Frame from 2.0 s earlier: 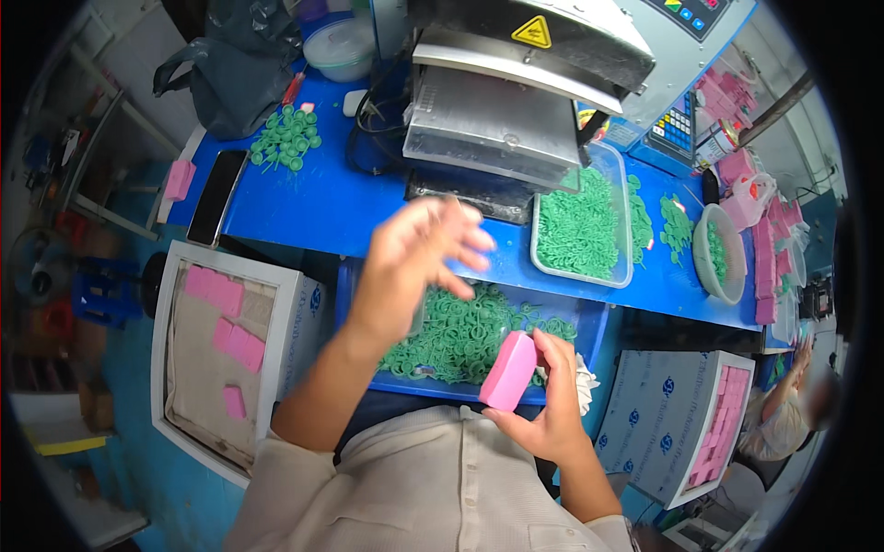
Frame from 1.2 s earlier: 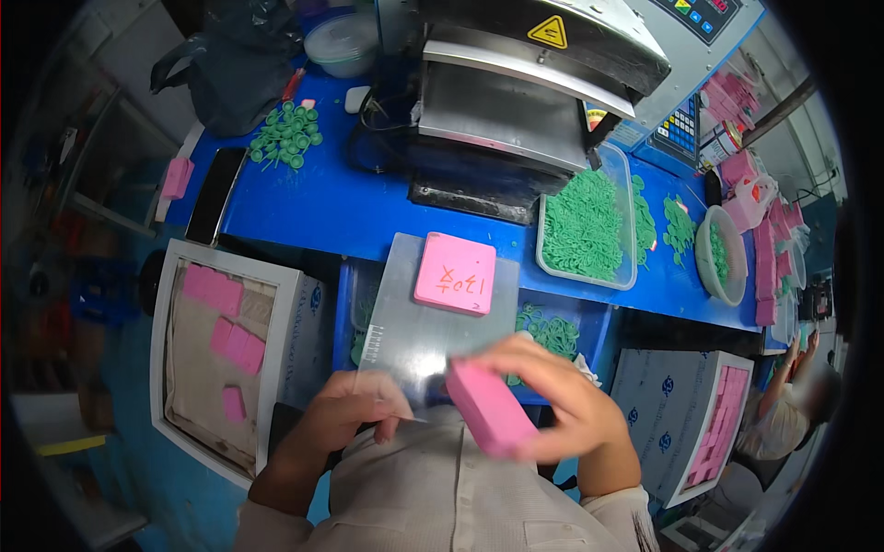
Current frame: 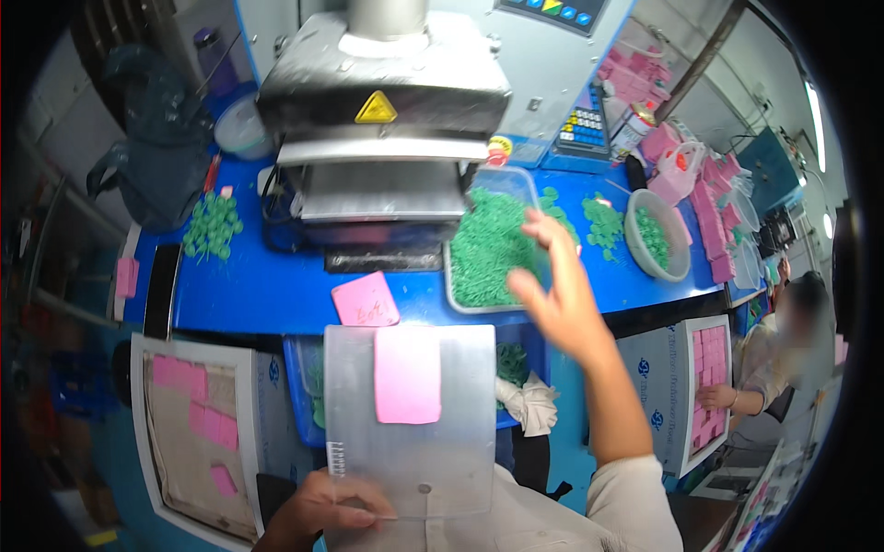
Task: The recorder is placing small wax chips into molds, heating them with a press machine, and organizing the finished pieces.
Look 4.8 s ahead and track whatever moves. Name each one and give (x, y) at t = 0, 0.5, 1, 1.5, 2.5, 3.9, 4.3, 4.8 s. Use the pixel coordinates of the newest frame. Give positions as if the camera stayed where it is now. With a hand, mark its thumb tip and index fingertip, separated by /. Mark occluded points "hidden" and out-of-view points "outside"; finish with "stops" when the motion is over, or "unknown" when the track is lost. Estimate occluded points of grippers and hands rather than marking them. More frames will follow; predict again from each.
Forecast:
pink rectangular rubber mold: (407, 374) (355, 295) (385, 242) (393, 185) hidden hidden hidden hidden
pink rubber leaf mold: (197, 381) (197, 381) (197, 381) (197, 381) (197, 381) (207, 375) (205, 384) (265, 391)
clear plastic plate: (410, 421) (376, 358) (392, 323) (397, 252) (391, 217) stops
left hand: (366, 521)/(385, 511) (321, 490)/(351, 479) (334, 439)/(370, 435) (340, 322)/(382, 319) (389, 319)/(359, 302) (216, 381)/(199, 373) (216, 393)/(199, 383) (273, 405)/(251, 379)
right hand: (504, 286)/(528, 229) (575, 173)/(590, 174) (573, 194)/(589, 186) (509, 370)/(517, 340) (543, 356)/(530, 342) (478, 367)/(475, 347) (492, 248)/(485, 232) (523, 240)/(515, 234)

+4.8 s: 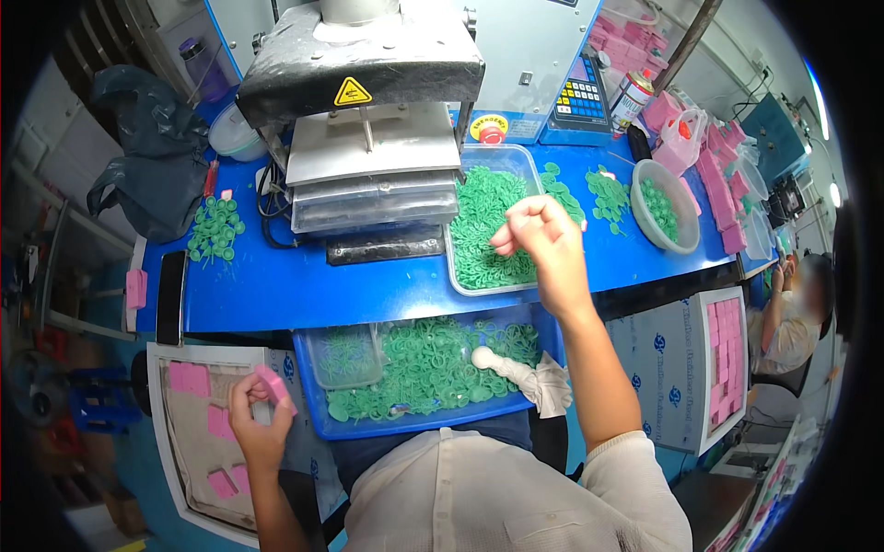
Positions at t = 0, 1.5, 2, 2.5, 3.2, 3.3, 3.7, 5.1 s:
pink rubber leaf mold: (274, 388) (432, 417) (414, 401) (406, 396) (352, 382) (321, 372) (362, 378) (415, 411)
green wax leaf piece: hidden (442, 416) (428, 408) (430, 408) (430, 397) (423, 395) (416, 399) hidden
left hand: (284, 401)/(260, 378) (445, 443)/(413, 419) (455, 435)/(426, 377) (444, 434)/(418, 393) (404, 402)/(370, 366) (377, 403)/(364, 360) (423, 407)/(384, 360) (427, 427)/(436, 411)
right hand: (517, 216)/(509, 211) (482, 388)/(469, 404) (459, 429)/(454, 400) (448, 428)/(452, 410) (449, 414)/(454, 410) (445, 415)/(451, 408) (443, 417)/(446, 410) (493, 293)/(508, 293)

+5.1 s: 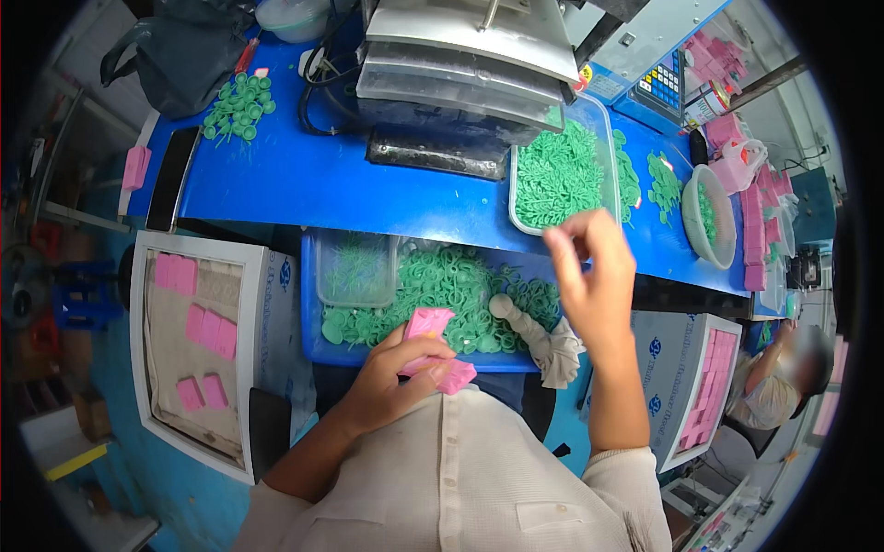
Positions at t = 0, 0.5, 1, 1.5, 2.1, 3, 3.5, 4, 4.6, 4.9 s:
pink rubber leaf mold: (435, 351) (453, 373) (439, 354) (452, 375) (446, 377) (407, 316) (404, 313) (404, 317) (413, 327) (416, 327)
white cloth powder pouch: (540, 339) (540, 339) (515, 317) hidden hidden (542, 312) (498, 333) (585, 340) (538, 311) (515, 306)
left hand: (435, 370)/(447, 354) (454, 403)/(474, 371) (449, 398)/(456, 303) (459, 419)/(473, 348) (452, 420)/(472, 350) (408, 354)/(408, 258) (397, 345)/(414, 250) (392, 347)/(397, 238) (421, 360)/(397, 232) (411, 357)/(406, 236)
right hand: (548, 237)/(564, 241) (481, 342)/(483, 327) (524, 319)/(531, 306) (474, 341)/(480, 334) (478, 342)/(482, 334) (567, 351)/(574, 315) (538, 376)/(536, 332) (576, 391)/(597, 370) (572, 360)/(579, 357) (560, 354)/(553, 349)

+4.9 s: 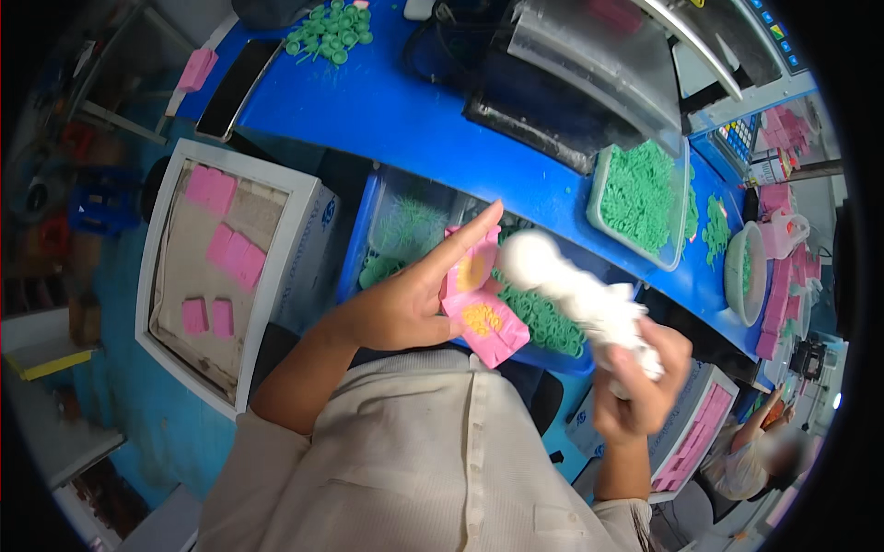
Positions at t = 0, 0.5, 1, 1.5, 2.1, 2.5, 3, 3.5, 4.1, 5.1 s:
pink rectangular rubber mold: (616, 17) (616, 17) (616, 17) (616, 17) (616, 36) (615, 53) (449, 155) (420, 127) (420, 127) (426, 122)
pink rubber leaf mold: (479, 297) (479, 279) (476, 282) (516, 325) (536, 327) (669, 335) (476, 251) (493, 273) (567, 224) (609, 25)
clear plastic plate: (594, 77) (594, 77) (594, 77) (594, 77) (594, 77) (599, 133) (434, 258) (464, 297) (524, 281) (589, 76)
white cloth powder pouch: (580, 299) (575, 325) (571, 330) (582, 352) stops
left hand: (466, 327)/(491, 203) (443, 296)/(507, 210) (482, 291)/(469, 205) (509, 334)/(515, 301) (527, 174)/(533, 165) (524, 142)/(543, 173) (384, 331)/(402, 336) (412, 388)/(427, 374) (420, 408)/(442, 398) (480, 169)/(420, 142)
right hand: (604, 357)/(610, 349) (586, 379)/(593, 366) (581, 355)/(601, 326) (511, 346)/(534, 312) (507, 364)/(568, 288) (667, 380)/(677, 296) (466, 300)/(458, 205) (475, 331)/(518, 229) (537, 381)/(658, 228) (639, 149)/(640, 108)

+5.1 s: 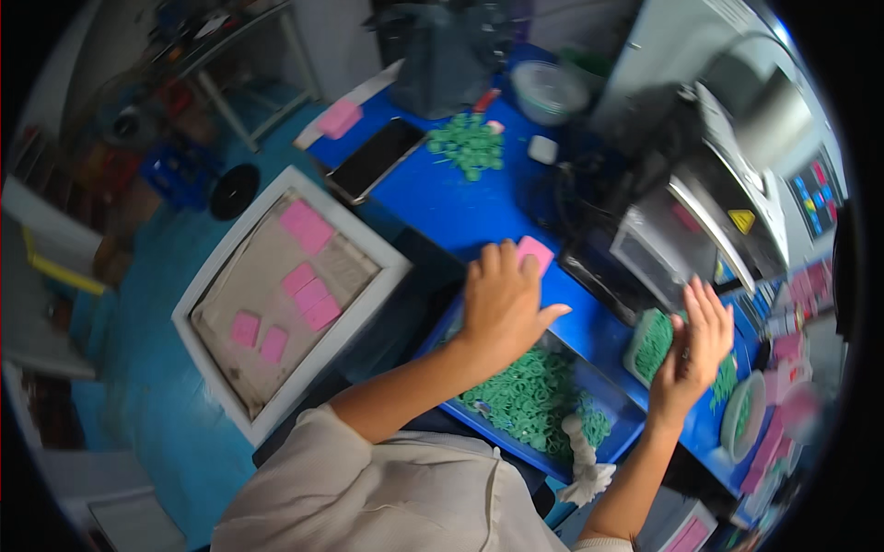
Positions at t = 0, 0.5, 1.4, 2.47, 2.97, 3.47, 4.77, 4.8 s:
pink rectangular rubber mold: (532, 257) (409, 268) (364, 275) stops
pink rubber leaf mold: (314, 233) (314, 233) (321, 236) (555, 406) (572, 422) (559, 402) (537, 386) (536, 386)
green wax leaf piece: hidden hidden hidden hidden (554, 436) (543, 414) stops
left hand: (559, 306)/(522, 271) (407, 292)/(396, 280) (331, 252)/(314, 242) (536, 433)/(521, 408) (527, 458)/(561, 417) (534, 447)/(562, 386) (509, 409)/(540, 379) (508, 409)/(538, 378)
right hand: (677, 317)/(687, 288) (686, 316)/(693, 290) (689, 311)/(695, 286) (547, 423)/(551, 420) (569, 409)/(582, 410) (565, 417)/(570, 399) (542, 434)/(557, 427) (542, 435)/(558, 429)

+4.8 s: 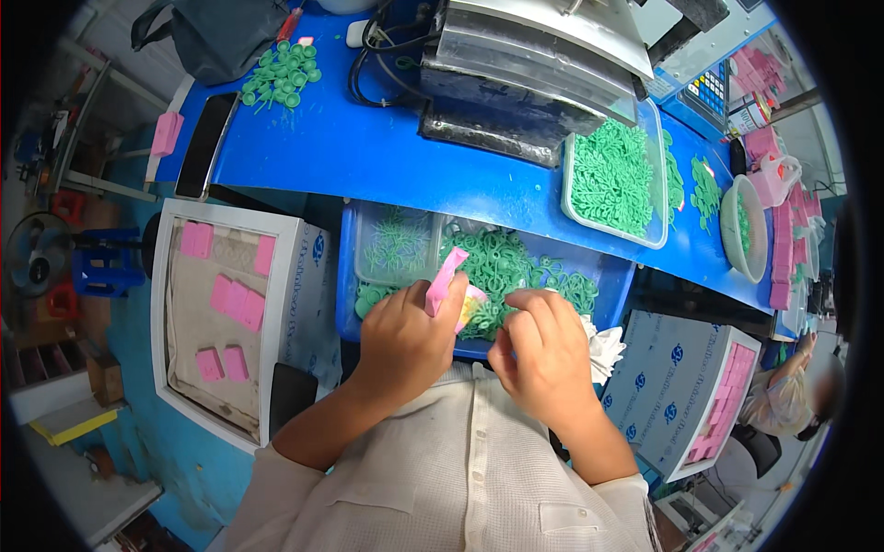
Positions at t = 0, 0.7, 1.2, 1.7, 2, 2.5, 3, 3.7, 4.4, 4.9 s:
pink rubber leaf mold: (454, 290) (410, 264) (415, 308) (425, 281) (441, 318) (445, 301) (455, 277) (469, 293) (463, 294) (481, 328)
white cloth powder pouch: (601, 348) (601, 348) (601, 348) (601, 348) (601, 348) (565, 311) (618, 325) (538, 320) (543, 346) (530, 314)
green wax leaf piece: (483, 315) (464, 314) (480, 322) (473, 318) hidden hidden hidden hidden hidden hidden
left hand: (452, 322)/(463, 276) (472, 321)/(445, 253) (479, 331)/(466, 291) (474, 322)/(455, 270) (384, 294)/(463, 325) (465, 350)/(442, 257) (470, 332)/(461, 225) (462, 335)/(492, 243) (447, 329)/(488, 229) (486, 374)/(474, 226)
right hand: (502, 339)/(513, 327) (496, 340)/(503, 322) (521, 301)/(518, 313) (501, 340)/(504, 330) (624, 200)/(631, 214) (554, 325)/(571, 322) (597, 356)/(640, 306) (577, 352)/(583, 301) (571, 380)/(571, 334) (566, 351)/(571, 308)

